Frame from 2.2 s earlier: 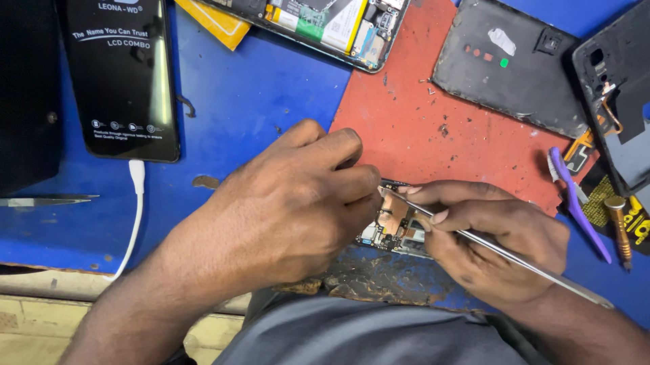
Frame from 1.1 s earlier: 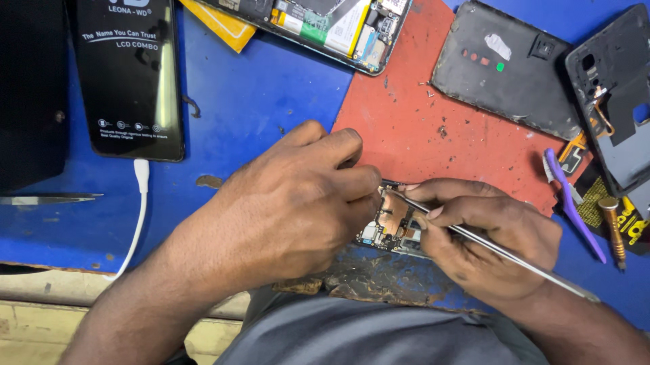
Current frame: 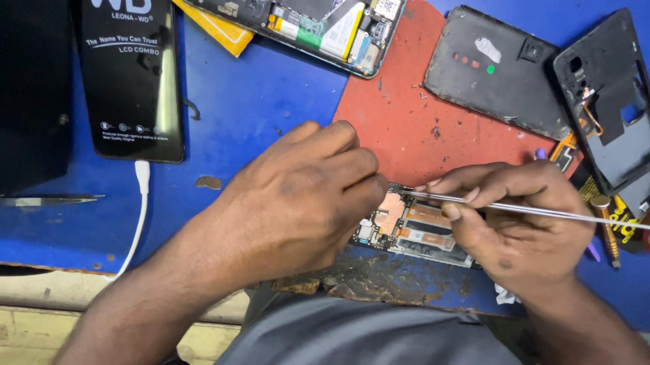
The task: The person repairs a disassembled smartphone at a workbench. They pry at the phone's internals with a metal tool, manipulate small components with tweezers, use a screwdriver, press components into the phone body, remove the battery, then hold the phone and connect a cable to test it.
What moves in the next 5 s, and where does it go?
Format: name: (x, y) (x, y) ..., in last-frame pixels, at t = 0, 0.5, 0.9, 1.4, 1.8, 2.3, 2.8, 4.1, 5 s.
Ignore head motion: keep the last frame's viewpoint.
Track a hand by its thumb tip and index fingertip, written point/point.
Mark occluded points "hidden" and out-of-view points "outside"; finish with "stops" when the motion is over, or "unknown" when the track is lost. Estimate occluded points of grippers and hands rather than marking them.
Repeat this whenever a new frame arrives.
opened phone with copper shield and orange flex cables: (416, 226) (466, 252) (440, 243) (429, 262) (434, 262) (432, 256) (423, 248) (416, 246) (415, 245)
long silver tweezers: (528, 210) (548, 252) (475, 206) (503, 285) (505, 285) (509, 271) (496, 263) (488, 262) (487, 260)
left hand: (354, 216)/(365, 203) (433, 246)/(431, 234) (424, 241)/(427, 232) (395, 253)/(401, 244) (399, 247)/(399, 239) (372, 234)/(385, 228) (362, 235)/(358, 232) (361, 243)/(366, 237) (355, 247)/(361, 238)
right hand: (460, 211)/(487, 195) (472, 232)/(498, 222) (458, 166)/(473, 152) (440, 267)/(453, 263) (446, 265)/(467, 262) (447, 251)/(472, 243) (437, 248)/(460, 241) (429, 244)/(455, 233) (427, 243)/(451, 232)

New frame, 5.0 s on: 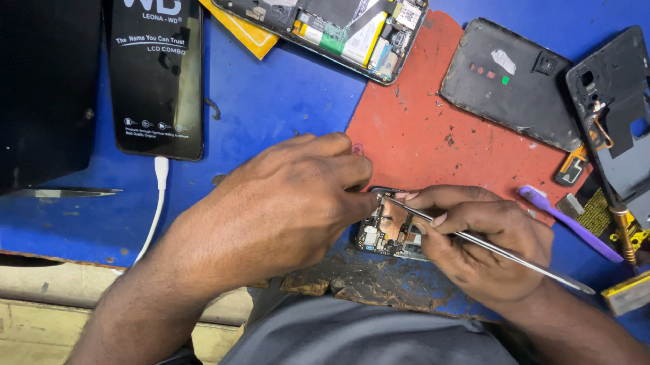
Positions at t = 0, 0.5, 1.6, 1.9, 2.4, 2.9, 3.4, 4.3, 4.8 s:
opened phone with copper shield and orange flex cables: (410, 226) (410, 226) (411, 226) (411, 226) (410, 227) (412, 224) (413, 225) (425, 226) (430, 227)
long silver tweezers: (487, 244) (488, 243) (486, 246) (486, 246) (481, 250) (490, 244) (487, 245) (533, 227) (526, 238)
left hand: (345, 227)/(352, 217) (340, 226)/(348, 217) (338, 227)/(346, 216) (342, 227)/(352, 215) (342, 228)/(354, 217) (344, 224)/(349, 216) (342, 228)/(350, 219) (346, 225)/(352, 217) (358, 229)/(363, 212)
right hand: (423, 227)/(449, 213) (424, 227)/(451, 212) (424, 231)/(437, 225) (422, 230)/(438, 225) (420, 236)/(428, 233) (424, 227)/(447, 218) (423, 229)/(432, 232) (464, 209)/(496, 200) (459, 224)/(489, 208)

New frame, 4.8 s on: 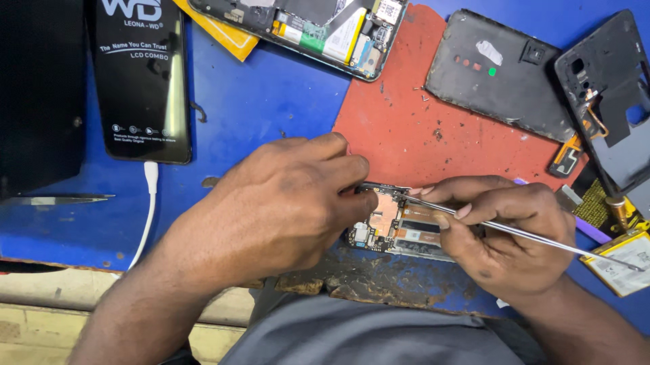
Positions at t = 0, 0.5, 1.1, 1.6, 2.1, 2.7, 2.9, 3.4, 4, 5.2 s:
opened phone with copper shield and orange flex cables: (412, 223) (414, 223) (403, 221) (407, 223) (412, 223) (413, 228) (417, 228) (422, 227) (431, 230) (444, 239)
long silver tweezers: (513, 231) (524, 235) (480, 234) (518, 229) (499, 236) (520, 239) (533, 226) (541, 225) (571, 204) (556, 184)
left hand: (340, 227)/(345, 210) (333, 226)/(342, 213) (333, 218)/(331, 213) (330, 218)/(333, 212) (344, 225)/(365, 205) (343, 225)/(360, 208) (342, 230)/(364, 213) (356, 236)/(387, 209) (383, 257)/(402, 192) (368, 260)/(410, 210)
right hand: (447, 219)/(476, 202) (448, 216)/(478, 203) (419, 216)/(431, 215) (439, 215)/(461, 206) (429, 215)/(455, 213) (440, 226)/(457, 219) (461, 213)/(492, 203) (465, 213)/(493, 200) (486, 193)/(518, 183) (481, 196)/(511, 178)

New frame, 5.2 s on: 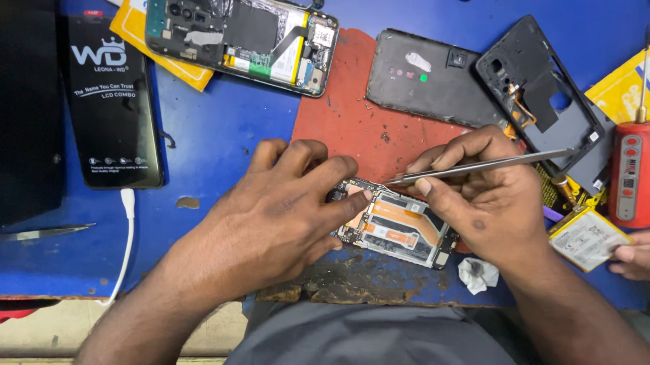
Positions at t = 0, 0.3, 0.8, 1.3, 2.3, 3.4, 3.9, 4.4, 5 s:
long silver tweezers: (482, 165) (480, 162) (475, 160) (473, 157) (470, 155) (470, 154) (470, 154) (472, 159) (499, 162)
left hand: (331, 250)/(361, 201) (326, 251)/(359, 204) (328, 241)/(358, 200) (323, 239)/(356, 199) (327, 232)/(359, 200) (330, 238)/(363, 199) (329, 232)/(362, 193) (332, 239)/(363, 199) (339, 237)/(374, 193)
right hand: (425, 184)/(446, 164) (427, 182)/(449, 163) (422, 181)/(443, 158) (424, 183)/(448, 154) (422, 184)/(447, 152) (424, 181)/(448, 150) (423, 180)/(447, 150) (424, 182)/(450, 154) (438, 182)/(472, 156)

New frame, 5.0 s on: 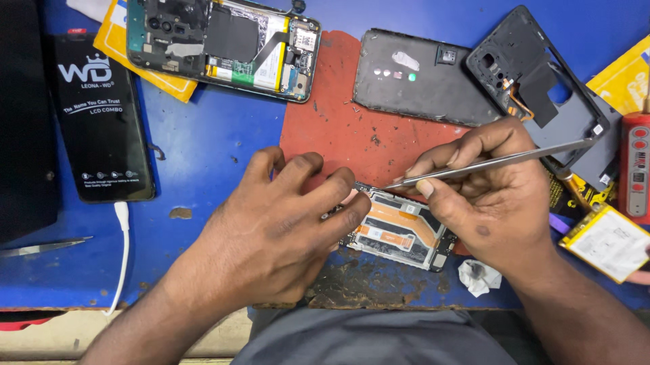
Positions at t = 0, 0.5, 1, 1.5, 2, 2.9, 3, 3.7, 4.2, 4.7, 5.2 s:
opened phone with copper shield and orange flex cables: (389, 225) (393, 230) (383, 240) (371, 247) (381, 276) (396, 317) (402, 314) (439, 362) (437, 345) (438, 331) (430, 332)
long silver tweezers: (487, 164) (536, 190) (421, 237) (397, 270) (432, 203) (486, 299) (495, 317) stops
left hand: (328, 245)/(360, 200) (322, 256)/(364, 204) (323, 259)/(363, 207) (320, 265)/(350, 200) (325, 292)/(357, 221) (406, 358)/(440, 280) (414, 342)/(440, 264) outside/(456, 274) (418, 338)/(440, 286) (405, 306)/(422, 279) (352, 335)/(415, 262)
right hand: (429, 185)/(463, 158) (477, 179)/(464, 173) (405, 229)/(387, 195) (415, 235)/(369, 204) (435, 198)/(437, 173) (425, 297)/(424, 274) (429, 303)/(433, 274) outside (410, 333)/outside (411, 337)/outside (419, 336)/(446, 327)

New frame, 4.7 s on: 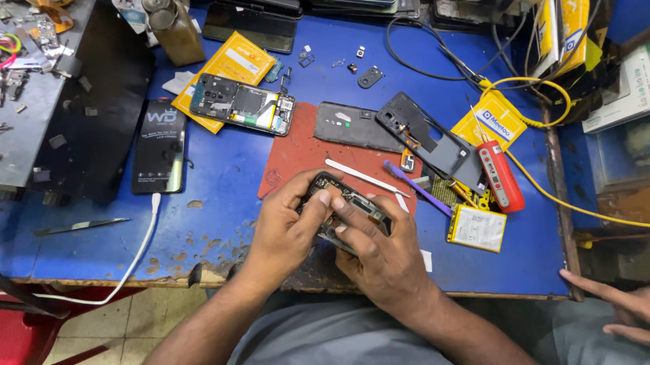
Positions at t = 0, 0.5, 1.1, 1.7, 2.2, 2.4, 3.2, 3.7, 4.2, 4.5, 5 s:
opened phone with copper shield and orange flex cables: (347, 214) (339, 206) (345, 220) (333, 193) (324, 190) (328, 249) (334, 207) (331, 212) (332, 208) (330, 202) (335, 223)
left hand: (325, 194)/(335, 181) (285, 172)/(322, 152) (328, 187)/(328, 189) (426, 251)/(436, 170) (413, 261)/(441, 191) (381, 194)/(395, 121) (281, 204)/(294, 150) (293, 220)/(309, 160) (294, 213)/(303, 161) (288, 215)/(295, 161) (299, 226)/(304, 169)
right hand: (340, 245)/(345, 229) (346, 246)/(349, 205) (386, 210)/(332, 196) (366, 212)/(336, 182) (377, 212)/(332, 206) (359, 235)/(312, 215) (337, 240)/(322, 206) (341, 232)/(321, 208) (361, 240)/(368, 193) (379, 227)/(389, 188) (347, 259)/(363, 218)

